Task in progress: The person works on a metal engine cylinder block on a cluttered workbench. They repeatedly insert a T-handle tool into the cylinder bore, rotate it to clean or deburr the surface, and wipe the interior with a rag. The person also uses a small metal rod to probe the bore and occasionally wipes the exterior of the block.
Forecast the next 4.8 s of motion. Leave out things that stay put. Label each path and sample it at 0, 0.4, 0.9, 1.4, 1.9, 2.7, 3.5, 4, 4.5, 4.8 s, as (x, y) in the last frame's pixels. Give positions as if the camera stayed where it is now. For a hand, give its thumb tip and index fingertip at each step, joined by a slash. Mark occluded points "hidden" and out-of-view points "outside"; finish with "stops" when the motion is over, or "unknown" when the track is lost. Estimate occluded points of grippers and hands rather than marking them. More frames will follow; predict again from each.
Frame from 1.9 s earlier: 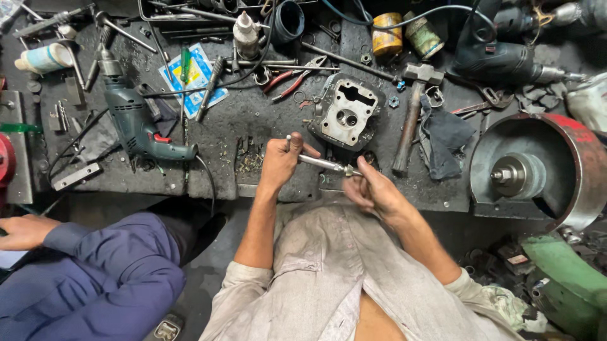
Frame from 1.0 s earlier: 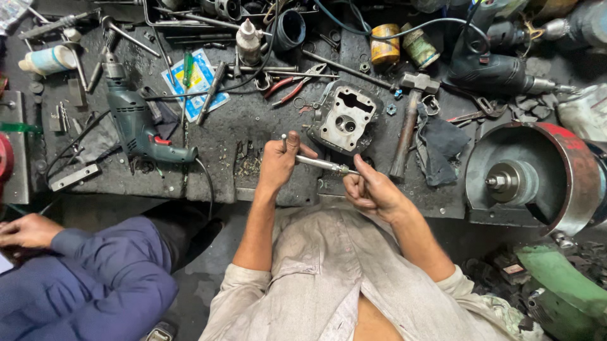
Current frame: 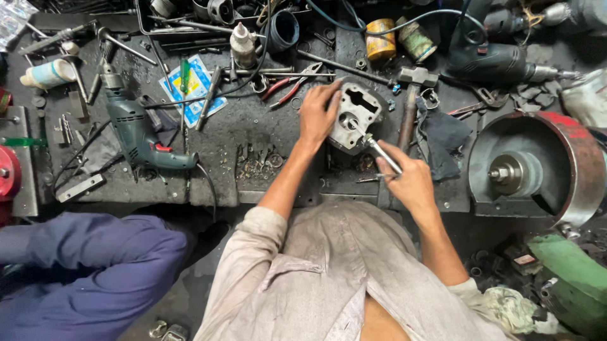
metal T-handle tool: (386, 157) (369, 150) (368, 149) (359, 140) (356, 139) (357, 145) (358, 145) (361, 151) (348, 143) (356, 157)
left hand: (340, 92)/(338, 80) (351, 99)/(352, 87) (355, 104)/(354, 96) (349, 100)/(346, 98) (351, 101)/(346, 95) (345, 99)/(342, 95) (348, 109)/(345, 107) (350, 110)/(348, 104) (341, 111)/(339, 108) (340, 111)/(337, 105)
right hand: (379, 158)/(381, 140) (364, 152)/(365, 139) (366, 154)/(365, 136) (360, 148)/(353, 127) (355, 130)/(354, 128) (355, 164)/(360, 137) (359, 178)/(361, 135) (352, 147)/(361, 152) (370, 165)/(363, 126) (349, 180)/(357, 144)

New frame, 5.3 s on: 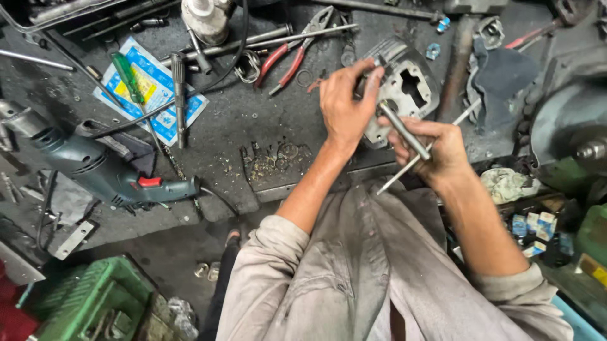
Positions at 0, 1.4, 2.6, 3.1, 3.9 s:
metal T-handle tool: (405, 133) (402, 171) (395, 151) (411, 172) (401, 153)
finned metal engine cylinder block: (399, 92) (401, 134) (399, 123) (407, 130) (407, 117)
left hand: (379, 77)/(373, 67) (383, 119)/(383, 111) (379, 111)/(380, 100) (385, 119)/(385, 112) (386, 113)/(387, 105)
right hand: (426, 122)/(409, 111) (410, 161)/(384, 155) (384, 186)/(388, 170) (426, 165)/(419, 149) (395, 172)/(399, 148)

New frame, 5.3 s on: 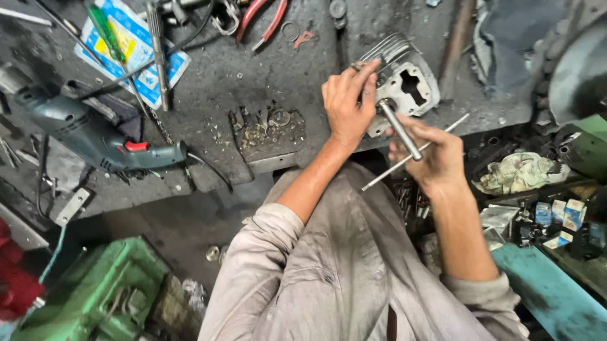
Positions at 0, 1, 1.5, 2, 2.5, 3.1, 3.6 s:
metal T-handle tool: (401, 132) (393, 125) (391, 122) (392, 125) (382, 122) (392, 130) (384, 128)
finned metal engine cylinder block: (399, 85) (391, 75) (395, 76) (392, 72) (381, 77) (394, 74) (385, 78)
left hand: (374, 79)/(375, 63) (363, 71)/(367, 61) (363, 71)/(367, 61) (362, 71)/(363, 60) (350, 68)/(353, 58) (362, 72)/(366, 62) (355, 78)/(359, 69)
right hand: (419, 129)/(412, 109) (405, 120)/(390, 113) (386, 144)/(393, 104) (411, 115)/(393, 106) (376, 143)/(386, 105) (412, 119)/(397, 108) (378, 149)/(385, 110)

